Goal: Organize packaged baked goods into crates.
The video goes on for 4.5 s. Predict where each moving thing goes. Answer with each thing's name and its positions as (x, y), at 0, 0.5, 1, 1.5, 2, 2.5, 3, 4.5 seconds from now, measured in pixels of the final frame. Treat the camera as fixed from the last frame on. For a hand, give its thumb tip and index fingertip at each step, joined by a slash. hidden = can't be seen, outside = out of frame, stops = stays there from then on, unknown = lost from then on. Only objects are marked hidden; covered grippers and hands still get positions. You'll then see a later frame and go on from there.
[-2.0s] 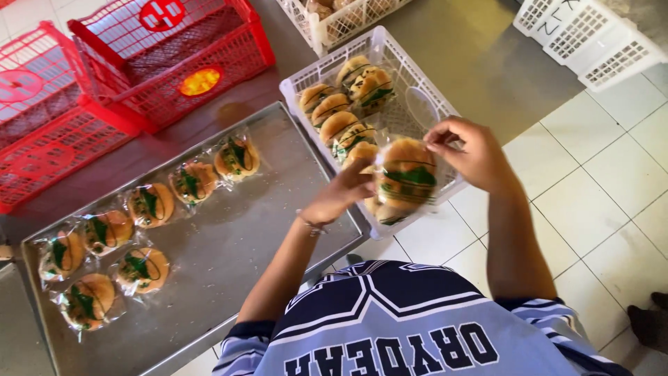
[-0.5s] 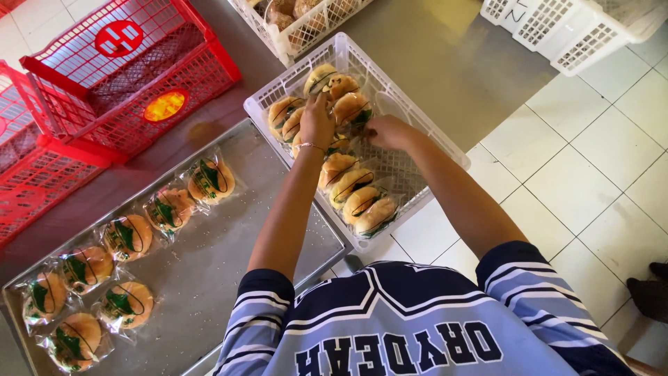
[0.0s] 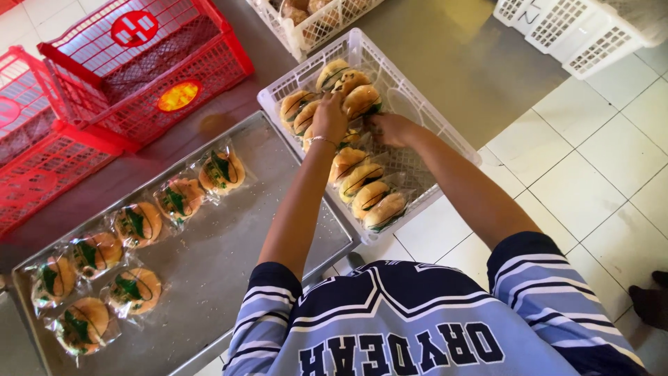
wrapped golden bun with green label: (361, 102) (381, 97) stops
wrapped golden bun with green label: (136, 291) (136, 291) (136, 291) (136, 291) (165, 296) (202, 231) (338, 143) (397, 106)
left hand: (344, 108)/(343, 99) (247, 189)/(234, 163) (139, 339)/(117, 335) (144, 311)/(122, 303) (153, 293)/(140, 291) (198, 244)/(187, 228) (315, 161)/(304, 133) (377, 117)/(370, 107)
right hand: (375, 140)/(372, 123) (395, 141)/(403, 139) (299, 218)/(290, 207) (210, 281)/(209, 268) (204, 274)/(208, 261) (239, 201)/(237, 189) (372, 122)/(374, 106) (413, 92)/(413, 83)

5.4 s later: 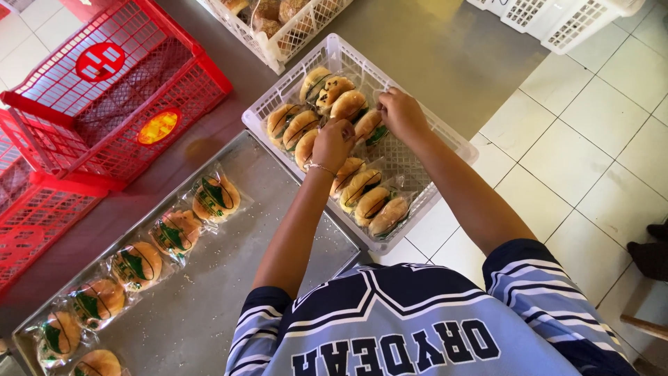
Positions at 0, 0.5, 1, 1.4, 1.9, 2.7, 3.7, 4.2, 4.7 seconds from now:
wrapped golden bun with green label: (368, 126) (370, 112) stops
wrapped golden bun with green label: (97, 366) (97, 366) (97, 366) (97, 366) (126, 368) (141, 361) (324, 149) (388, 116) (379, 122)
left hand: (355, 140)/(350, 135) (329, 170)/(325, 149) (122, 360)/(127, 345) outside outside outside/(142, 363) (310, 172)/(303, 155) (377, 130)/(362, 106) (365, 133)/(360, 124)
right hand: (384, 110)/(383, 108) (386, 103)/(381, 98) (275, 149)/(265, 146) (174, 281)/(169, 278) (147, 345)/(142, 325) (117, 349)/(108, 344) (348, 126)/(344, 117) (406, 97)/(408, 88) (390, 105)/(388, 99)

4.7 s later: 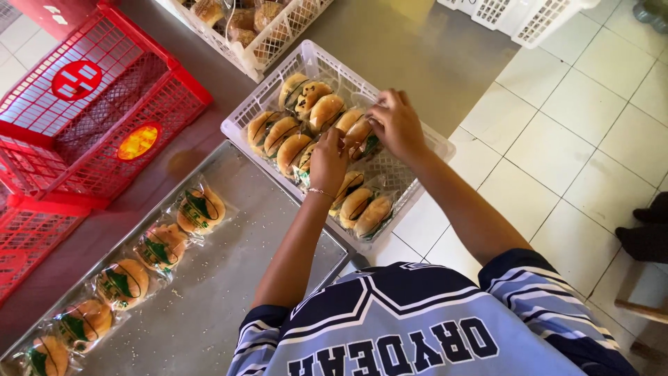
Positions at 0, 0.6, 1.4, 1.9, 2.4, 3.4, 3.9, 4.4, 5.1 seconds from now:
wrapped golden bun with green label: (200, 210) (200, 210) (200, 210) (200, 210) (214, 212) (259, 221) (383, 142) (391, 145) (388, 146)
left hand: (349, 148)/(342, 140) (354, 150)/(350, 145) (244, 201)/(236, 188) (234, 239)/(209, 219) (234, 238)/(217, 223) (228, 204)/(221, 193) (349, 151)/(345, 143) (372, 166)/(362, 159) (368, 167)/(361, 160)
right hand: (372, 118)/(370, 113) (379, 137)/(391, 145) (365, 157)/(368, 156) (250, 224)/(250, 205) (240, 210)/(248, 206) (282, 191)/(284, 182) (407, 108)/(403, 106) (407, 132)/(404, 127) (398, 151)/(400, 119)

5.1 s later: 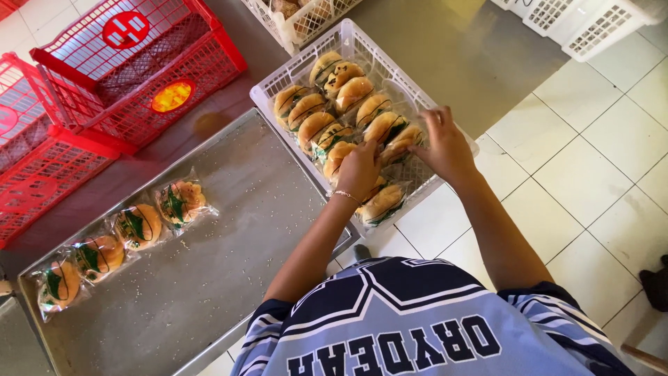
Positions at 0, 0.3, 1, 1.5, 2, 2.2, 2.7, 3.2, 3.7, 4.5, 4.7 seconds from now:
wrapped knobbly bun with green label: (182, 202) (182, 202) (182, 202) (182, 202) (182, 202) (182, 202) (182, 202) (182, 202) (199, 213) (245, 210) (295, 186)
left hand: (379, 161)/(373, 153) (382, 159)/(376, 152) (359, 156)/(362, 144) (211, 232)/(209, 219) (145, 309)/(142, 298) (114, 324)/(115, 312) (101, 319)/(82, 311) (177, 231)/(160, 217) (195, 203)/(183, 193) (225, 207)/(219, 202) (271, 190)/(235, 152)
right hand: (413, 150)/(420, 118) (411, 169)/(418, 166) (421, 169)/(423, 165) (426, 170)/(424, 165) (380, 180)/(372, 176) (338, 210)/(326, 208) (305, 214)/(298, 208) (218, 228)/(221, 216) (215, 225)/(217, 217) (254, 198)/(251, 194) (318, 165)/(319, 157)

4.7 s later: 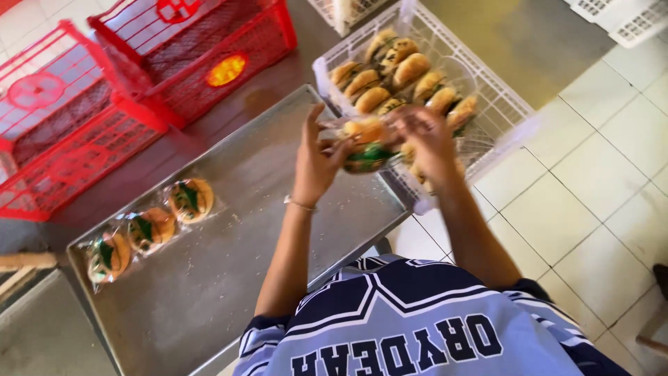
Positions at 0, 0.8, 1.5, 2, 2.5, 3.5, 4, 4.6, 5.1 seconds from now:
wrapped knobbly bun with green label: (365, 144) (484, 114) (477, 128) stops
wrapped golden bun with green label: (190, 200) (190, 200) (190, 200) (190, 200) (190, 200) (237, 178) (308, 169) (472, 121) (503, 107)
left hand: (350, 143)/(317, 104) (461, 141)/(460, 127) (456, 144)/(454, 130) (303, 163)/(300, 148) (203, 217)/(185, 211) (235, 211)/(234, 203) (304, 175)/(284, 154) (448, 143)/(426, 119) (471, 123)/(462, 108)
right hand: (397, 119)/(396, 112) (508, 104)/(505, 94) (499, 125)/(484, 110) (418, 145)/(403, 138) (273, 202)/(266, 194) (258, 168)/(255, 165) (329, 158)/(321, 151) (491, 102)/(475, 103) (510, 91)/(511, 86)

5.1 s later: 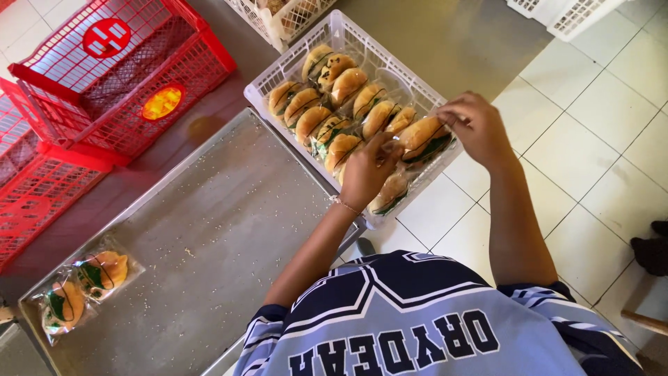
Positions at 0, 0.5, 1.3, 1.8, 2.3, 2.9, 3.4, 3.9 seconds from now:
wrapped golden bun with green label: (425, 139) (441, 129) (433, 152) (429, 160) (429, 157) (429, 165) (429, 171) (429, 171)
left hand: (401, 152)/(393, 136) (410, 148)/(407, 129) (411, 174)/(414, 150) (415, 178)/(422, 149) (408, 177)/(413, 170) (303, 198)/(307, 183) (208, 265)/(209, 258) (135, 280)/(101, 281)
right hand: (437, 116)/(439, 111) (460, 107)/(451, 100) (447, 134)/(443, 131) (445, 155)/(439, 146) (438, 160)/(433, 154) (402, 161)/(396, 154) (299, 212)/(289, 210) (195, 247)/(192, 237)

